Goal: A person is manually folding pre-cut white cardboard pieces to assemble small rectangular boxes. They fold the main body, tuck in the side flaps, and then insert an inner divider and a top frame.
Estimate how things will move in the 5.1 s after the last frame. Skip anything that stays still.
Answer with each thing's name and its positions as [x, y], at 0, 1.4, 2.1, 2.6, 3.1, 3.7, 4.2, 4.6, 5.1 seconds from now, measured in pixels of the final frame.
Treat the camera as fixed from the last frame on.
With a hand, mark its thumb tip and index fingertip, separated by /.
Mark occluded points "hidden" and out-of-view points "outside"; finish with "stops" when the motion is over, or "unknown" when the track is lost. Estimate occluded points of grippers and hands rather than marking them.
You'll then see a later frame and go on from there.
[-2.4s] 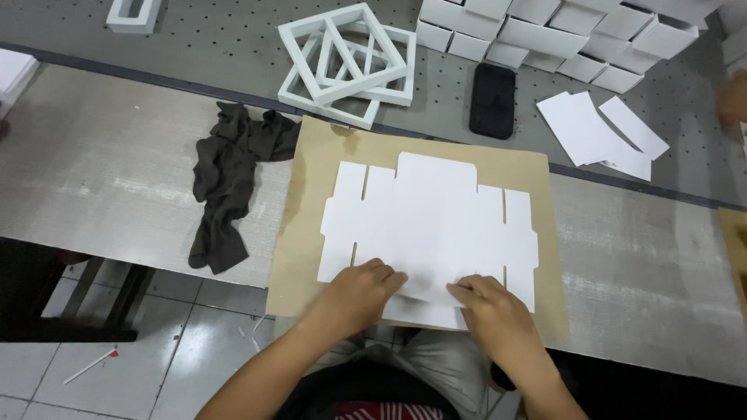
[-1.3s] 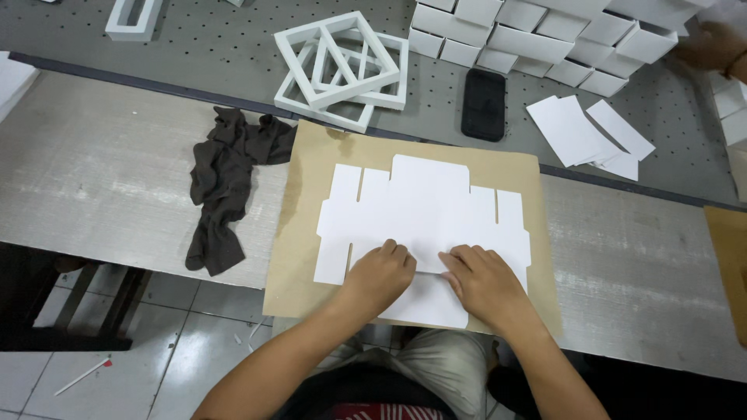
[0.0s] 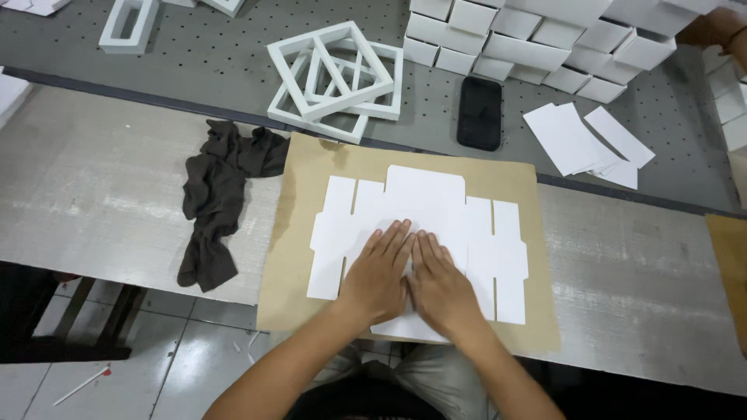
white die-cut cardboard box blank: [420, 236] [419, 234] [418, 237] [439, 230] [413, 235] [412, 220] [416, 224] [422, 234] [423, 232]
white die-cut cardboard box blank: [418, 259] [418, 259] [418, 259] [418, 259] [435, 302] [415, 244] stops
left hand: [404, 278]/[412, 238] [407, 247]/[404, 223] [390, 234]/[381, 195] [315, 268]/[351, 260] [363, 285]/[370, 277] [391, 304]/[400, 296] [405, 314]/[414, 316] [400, 334]/[425, 305] [402, 318]/[408, 311]
right hand: [409, 273]/[414, 243] [435, 267]/[434, 245] [427, 259]/[427, 229] [471, 265]/[462, 273] [436, 397]/[419, 344] [405, 342]/[420, 315] [411, 302]/[394, 284] [453, 271]/[463, 239] [427, 357]/[426, 295]

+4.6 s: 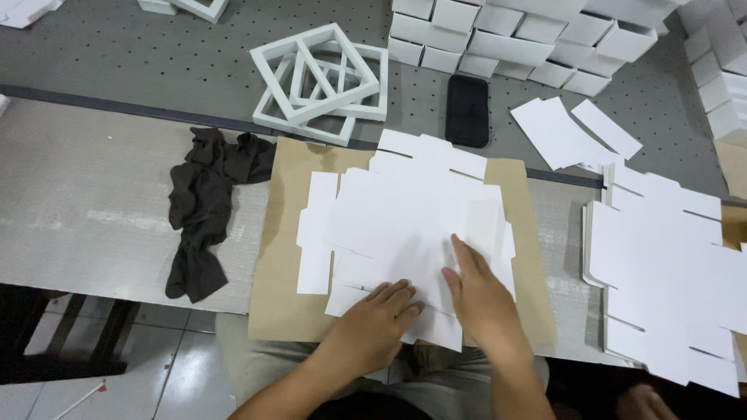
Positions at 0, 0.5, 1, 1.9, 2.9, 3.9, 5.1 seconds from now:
white die-cut cardboard box blank: [414, 233] [415, 232] [416, 226] [417, 222] [418, 212] [422, 201] [419, 228]
left hand: [397, 336]/[420, 305] [398, 320]/[404, 312] [385, 314]/[422, 275] [399, 293]/[402, 277] [419, 256]/[429, 241] [289, 220]/[338, 172] [378, 301]/[408, 275]
right hand: [446, 269]/[455, 237] [425, 357]/[421, 295] [433, 314]/[425, 301] [423, 296]/[424, 271] [424, 256]/[436, 223] [450, 260]/[443, 258] [469, 308]/[434, 284]

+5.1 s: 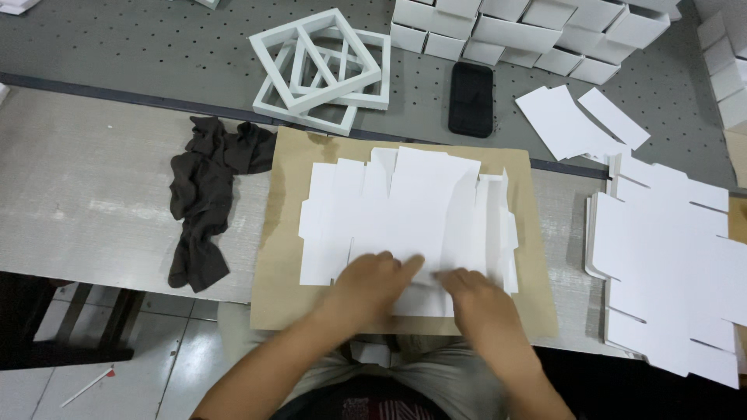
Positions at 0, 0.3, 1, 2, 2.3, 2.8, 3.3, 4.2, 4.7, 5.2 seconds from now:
white die-cut cardboard box blank: [423, 219] [422, 216] [416, 218] [420, 217] [421, 210] [420, 209] [419, 211] [423, 242] [414, 213] [412, 211]
left hand: [380, 293]/[410, 267] [387, 259]/[399, 225] [383, 278]/[396, 261] [399, 254]/[415, 224] [403, 254]/[416, 220] [403, 249]/[414, 216] [412, 255]/[421, 220] [339, 274]/[359, 261] [363, 294]/[386, 269] [378, 280]/[409, 255]
right hand: [472, 301]/[437, 276] [450, 259]/[463, 225] [433, 277]/[432, 256] [449, 260]/[432, 238] [434, 267]/[436, 233] [435, 248]/[437, 236] [431, 257]/[433, 229] [485, 244]/[475, 254] [440, 308]/[417, 277] [423, 288]/[428, 258]

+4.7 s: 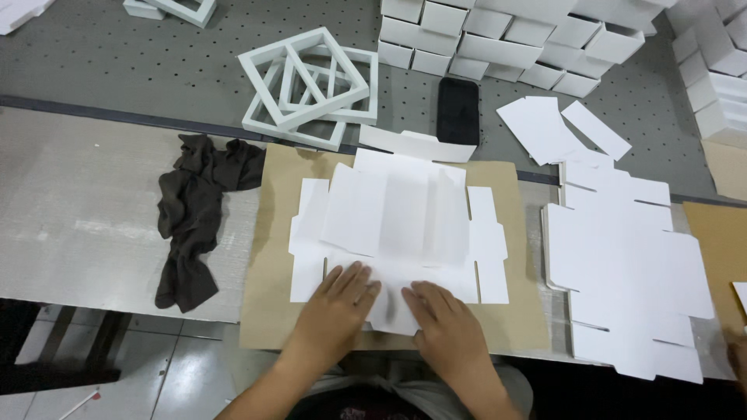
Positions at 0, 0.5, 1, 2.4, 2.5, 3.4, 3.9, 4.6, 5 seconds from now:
white die-cut cardboard box blank: [403, 228] [401, 225] [392, 217] [398, 212] [397, 211] [398, 211] [396, 223] [371, 225] [377, 223]
left hand: [353, 310]/[375, 284] [368, 296]/[399, 269] [379, 280]/[393, 276] [385, 267]/[411, 225] [388, 251]/[405, 221] [398, 258]/[413, 238] [404, 263]/[409, 261] [399, 263]/[407, 222] [418, 293]/[415, 274]
right hand: [430, 322]/[407, 292] [413, 302]/[418, 271] [418, 282]/[420, 264] [421, 263]/[419, 256] [422, 248]/[422, 227] [422, 254]/[421, 220] [435, 264]/[445, 247] [418, 255]/[432, 232] [430, 276]/[439, 281]

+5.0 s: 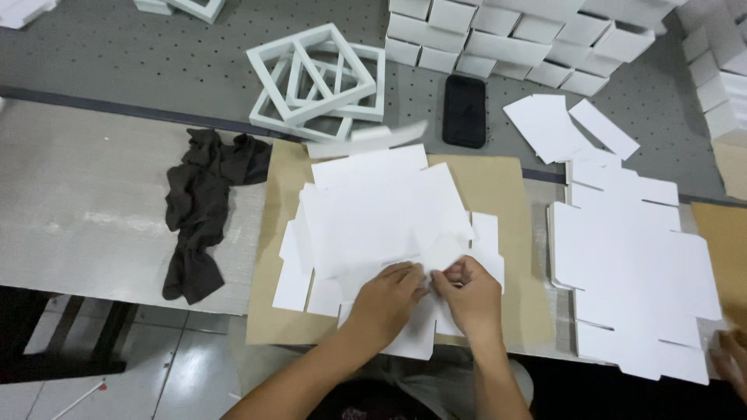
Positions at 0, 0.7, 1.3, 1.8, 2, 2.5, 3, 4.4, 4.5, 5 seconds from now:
white die-cut cardboard box blank: [383, 219] [375, 220] [378, 219] [379, 220] [379, 220] [379, 221] [370, 224] [365, 236] stops
left hand: [423, 290]/[420, 271] [407, 288]/[403, 262] [402, 293]/[398, 265] [397, 290]/[397, 268] [391, 286]/[394, 268] [363, 281]/[375, 269] [393, 298]/[402, 273] [388, 287]/[408, 269] stops
right hand: [435, 274]/[444, 279] [424, 278]/[420, 267] [427, 294]/[412, 277] [430, 294]/[411, 274] [407, 292]/[409, 272] [396, 300]/[411, 272] [455, 241]/[494, 215] [437, 294]/[426, 280] [432, 281]/[432, 284] [431, 276]/[435, 258]

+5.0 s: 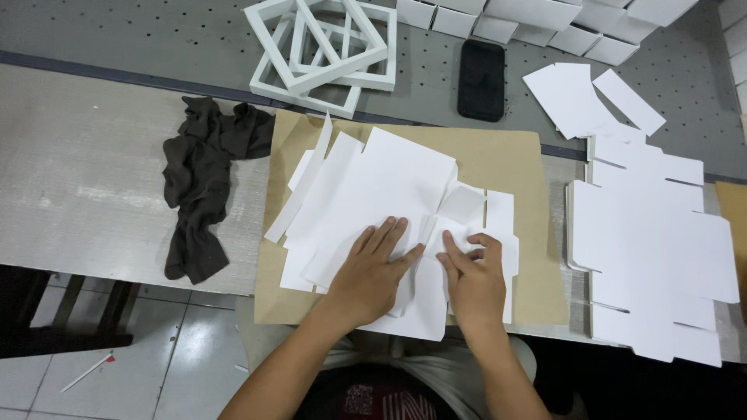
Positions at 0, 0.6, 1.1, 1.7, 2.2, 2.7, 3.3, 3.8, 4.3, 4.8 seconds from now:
white die-cut cardboard box blank: [375, 215] [379, 213] [375, 215] [376, 213] [376, 214] [379, 219] [395, 221] [399, 225] stops
left hand: [398, 271]/[419, 250] [396, 273]/[428, 253] [397, 269]/[422, 242] [396, 275]/[427, 245] [395, 271]/[427, 245] [266, 191]/[279, 193] [297, 253]/[334, 227] [330, 240]/[339, 232] [326, 233]/[334, 228] [315, 229]/[333, 227]
right hand: [443, 256]/[447, 237] [437, 254]/[440, 250] [442, 248]/[460, 236] [441, 246]/[462, 234] [438, 246]/[450, 229] [440, 246]/[450, 229] [481, 266]/[461, 264] [366, 278]/[352, 260] [338, 278]/[343, 239] [334, 286]/[336, 247]

